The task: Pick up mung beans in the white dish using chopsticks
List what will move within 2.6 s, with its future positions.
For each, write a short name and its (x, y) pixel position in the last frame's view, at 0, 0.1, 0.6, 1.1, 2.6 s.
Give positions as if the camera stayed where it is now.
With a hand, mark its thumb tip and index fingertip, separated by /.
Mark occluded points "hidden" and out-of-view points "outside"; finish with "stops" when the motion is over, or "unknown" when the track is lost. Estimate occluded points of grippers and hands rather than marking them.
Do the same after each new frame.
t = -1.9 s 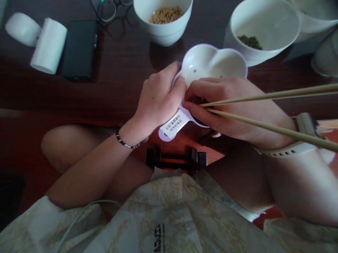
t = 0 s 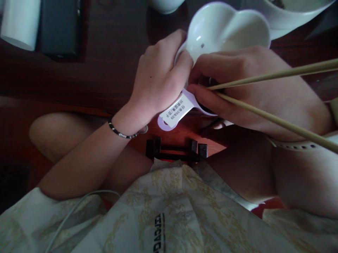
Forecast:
pair of wooden chopsticks: (264, 95) (268, 97) (282, 110) (280, 110) (263, 97)
right hand: (192, 90)/(202, 93) (191, 91)/(201, 93) (189, 92)/(194, 92) (190, 92)/(196, 93) (192, 91)/(199, 94)

